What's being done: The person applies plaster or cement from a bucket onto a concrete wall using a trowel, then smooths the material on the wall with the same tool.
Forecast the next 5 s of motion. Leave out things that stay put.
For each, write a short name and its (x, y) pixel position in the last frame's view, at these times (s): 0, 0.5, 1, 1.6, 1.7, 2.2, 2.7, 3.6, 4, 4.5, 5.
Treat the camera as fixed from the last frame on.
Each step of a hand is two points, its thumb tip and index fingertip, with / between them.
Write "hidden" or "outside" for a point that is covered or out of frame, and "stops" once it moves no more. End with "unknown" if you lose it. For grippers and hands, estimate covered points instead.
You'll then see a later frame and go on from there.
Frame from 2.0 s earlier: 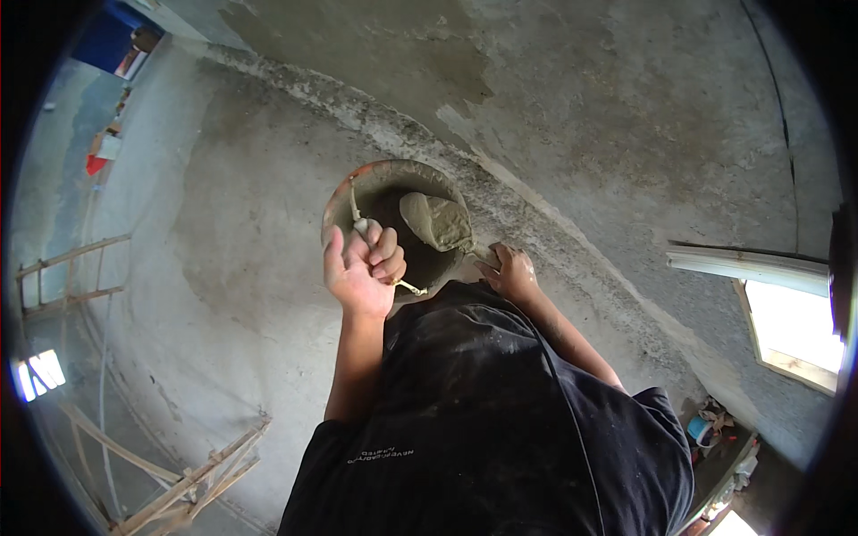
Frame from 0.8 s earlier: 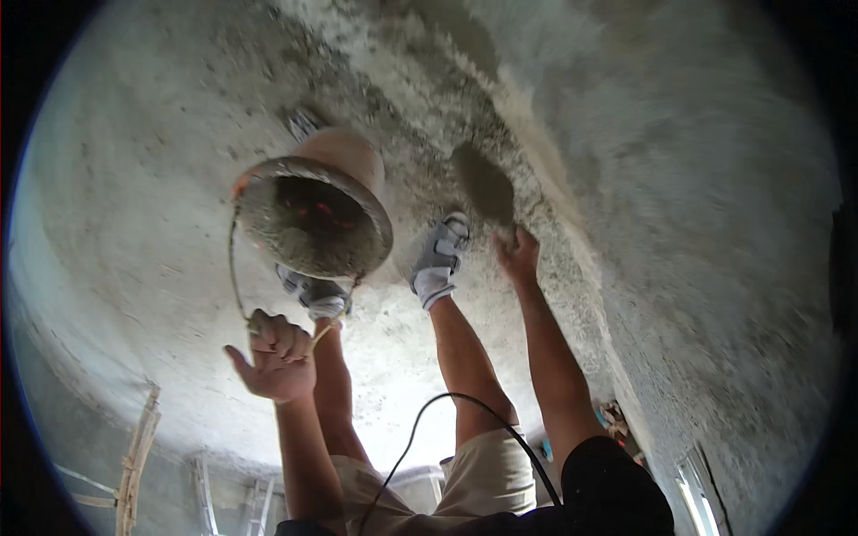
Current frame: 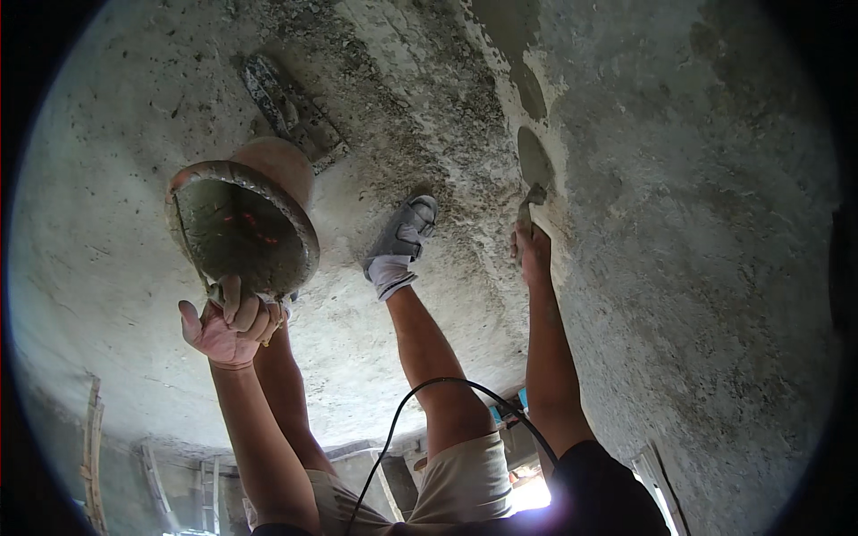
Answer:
orange mortar bucket: (247, 225) (236, 223) (225, 224) (220, 228) (218, 231) (214, 233) (211, 235) (191, 252) (188, 254) (189, 256) (196, 252)
pointed trowel with wooden handle: (534, 172) (535, 99) (534, 166) (550, 114) (546, 136) (556, 137) (575, 150) (545, 146) (580, 167) (565, 159) (585, 172)
left hand: (174, 308)/(226, 314) (173, 306)/(227, 316) (168, 317)/(220, 325) (168, 318)/(219, 330) (166, 321)/(218, 331) (160, 326)/(209, 334) (156, 331)/(204, 335) (153, 338)/(196, 345) stops
right hand: (520, 222)/(516, 231) (530, 151)/(529, 170) (521, 213)/(515, 227) (542, 170)/(538, 186) (536, 186)/(529, 206) (541, 190)/(535, 207) (567, 204)/(560, 223) (566, 191)/(575, 161) (591, 231)/(606, 201) (579, 223)/(589, 187) (593, 242)/(611, 211)

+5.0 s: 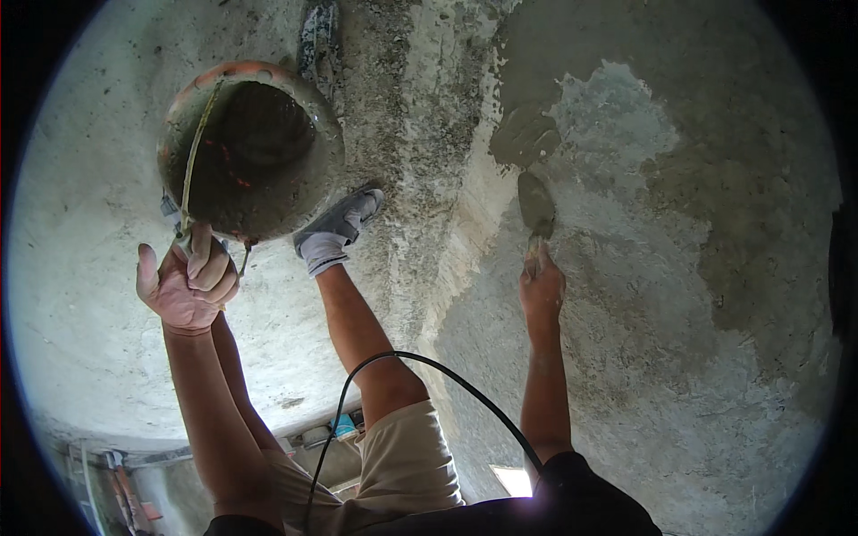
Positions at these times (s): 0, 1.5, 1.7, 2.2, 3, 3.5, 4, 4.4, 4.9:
orange mortar bucket: (251, 151) (247, 155) (244, 155) (244, 152) (245, 152) (239, 156) (226, 157) (228, 153) (213, 153)
pointed trowel with wooden handle: (536, 209) (566, 173) (555, 178) (562, 195) (535, 181) (543, 142) (494, 184) (506, 62) (479, 177)
left hand: (135, 243)/(192, 266) (132, 245)/(191, 269) (128, 248)/(186, 270) (128, 242)/(185, 268) (124, 245)/(185, 270) (125, 246)/(184, 273) (120, 250)/(179, 275) stops
right hand: (530, 255)/(545, 238) (561, 225)/(575, 206) (551, 221)/(563, 205) (558, 246)/(571, 228) (526, 236)/(539, 219) (533, 191)/(548, 168) (499, 206)/(505, 211) (503, 94)/(517, 86) (481, 209)/(490, 202)

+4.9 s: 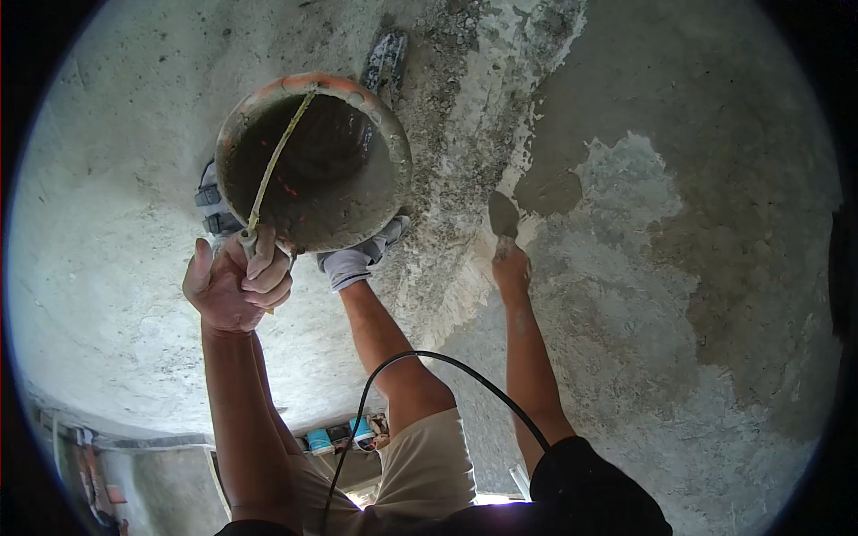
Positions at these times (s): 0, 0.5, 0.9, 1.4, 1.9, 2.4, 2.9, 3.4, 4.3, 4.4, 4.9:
orange mortar bucket: (314, 162) (330, 163) (340, 166) (342, 168) (360, 157) (361, 156) (334, 137) (352, 141) (364, 139) (363, 137) (345, 133)
pointed trowel with wooden handle: (503, 218) (504, 228) (353, 233) (358, 172) (325, 180) (295, 194) (290, 194) (425, 202) (528, 135) (524, 148) (559, 111)
left hand: (187, 236)/(248, 271) (204, 224)/(261, 267) (275, 214)/(287, 264) (392, 230)/(388, 272) (368, 218)/(370, 263) (386, 231)/(368, 266) (351, 230)/(335, 274) (344, 231)/(326, 275) (355, 219)/(337, 273) (353, 215)/(336, 271) (349, 220)/(331, 273)
right hand: (501, 248)/(509, 242) (504, 255)/(509, 249) (420, 305)/(429, 284) (356, 212)/(362, 213) (320, 218)/(325, 214) (292, 217)/(304, 203) (353, 253)/(353, 215) (430, 262)/(442, 245) (507, 175)/(496, 160) (505, 187)/(493, 173) (540, 153)/(551, 140)

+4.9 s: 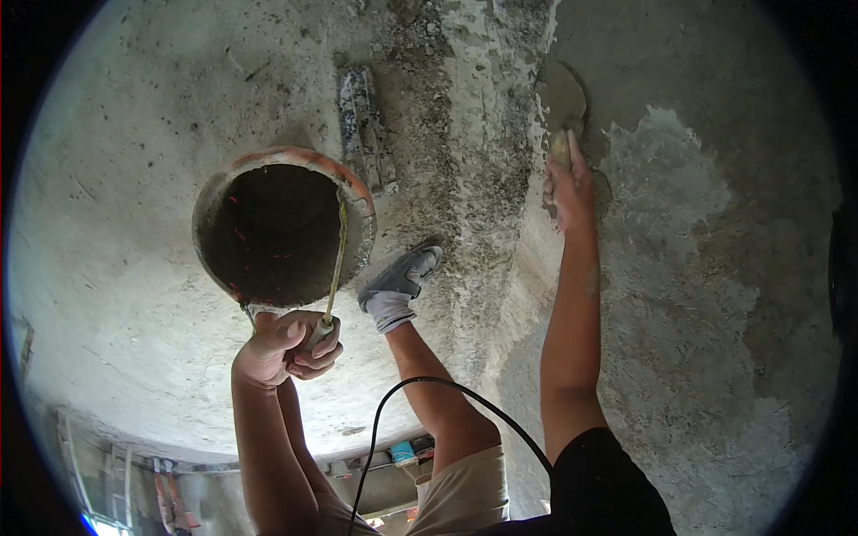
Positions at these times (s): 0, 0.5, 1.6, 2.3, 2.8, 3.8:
orange mortar bucket: (284, 229) (250, 244) (265, 269) (320, 263) (316, 242) (333, 239)
pointed trowel with wooden handle: (563, 100) (551, 169) (326, 263) (339, 253) (270, 254) (422, 241)
left hand: (294, 324)/(309, 357) (249, 320)/(285, 357) (376, 310)/(361, 347) (420, 310)/(404, 350) (388, 297)/(375, 338) (287, 287)/(313, 335)
right hand: (551, 157)/(564, 137) (539, 211)/(550, 196) (388, 314)/(389, 296) (351, 270)/(352, 265) (300, 264)/(308, 265) (448, 289)/(457, 273)

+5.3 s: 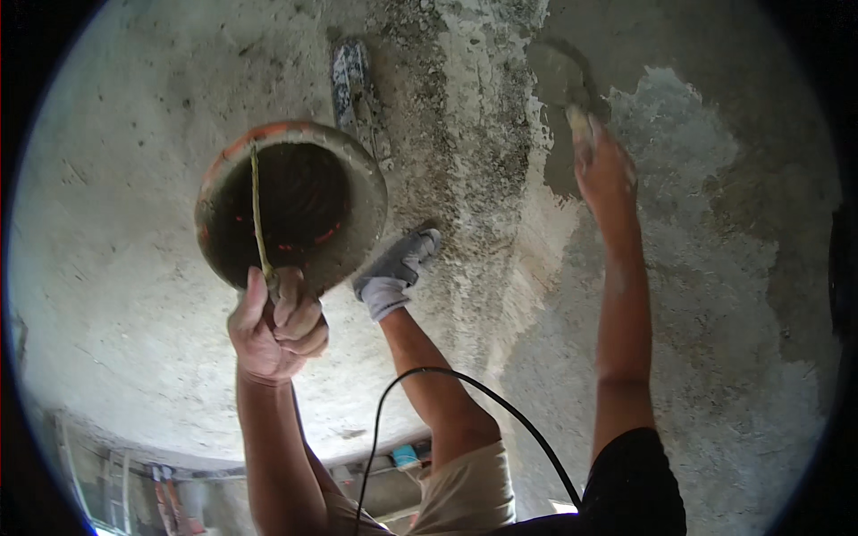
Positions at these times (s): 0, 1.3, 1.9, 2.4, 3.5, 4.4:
orange mortar bucket: (291, 210) (241, 234) (266, 226) (287, 221) (267, 228) (246, 235)
pointed trowel with wooden handle: (563, 80) (547, 192) (530, 243) (352, 241) (272, 234) (244, 240)
flat rectangular finishing trowel: (358, 99) (358, 99) (358, 99) (358, 99) (514, 67) (589, 81)
left hand: (249, 263)/(277, 316) (221, 278)/(246, 328) unknown
right hand: (583, 141)/(601, 121) (558, 215)/(563, 210) (548, 258)/(552, 254) (439, 318)/(435, 290) (530, 103)/(538, 60) (591, 94)/(601, 93)

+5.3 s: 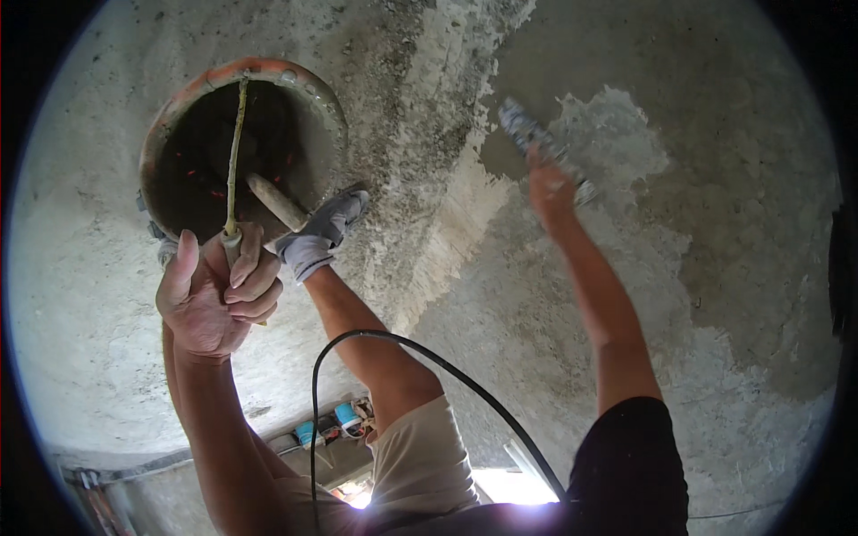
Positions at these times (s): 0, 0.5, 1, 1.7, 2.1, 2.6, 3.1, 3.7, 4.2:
orange mortar bucket: (244, 155) (224, 166) (202, 169) (214, 172) (228, 172) (215, 174) (252, 144) (215, 233) hidden
pointed trowel with wooden handle: (244, 170) (224, 177) (201, 181) (210, 182) (223, 184) (215, 185) (256, 153) (236, 231) hidden
flat rectangular finishing trowel: (546, 150) (561, 85) (482, 241) (497, 188) (576, 89) (440, 259) (410, 123) (377, 43) (377, 43)
left hand: (172, 221)/(229, 278) (170, 239)/(226, 291) (160, 242)/(220, 293) (166, 239)/(221, 293) (172, 240)/(226, 293) (166, 237)/(226, 289) (178, 226)/(236, 284) (176, 308)/(220, 357) unknown
right hand: (533, 162)/(535, 166) (558, 92)/(564, 102) (480, 226)/(486, 216) (501, 192)/(503, 190) (568, 99)/(572, 92) (464, 259)/(465, 248) (433, 131)/(411, 129) (423, 305)/(425, 303) (522, 421)/(510, 408)

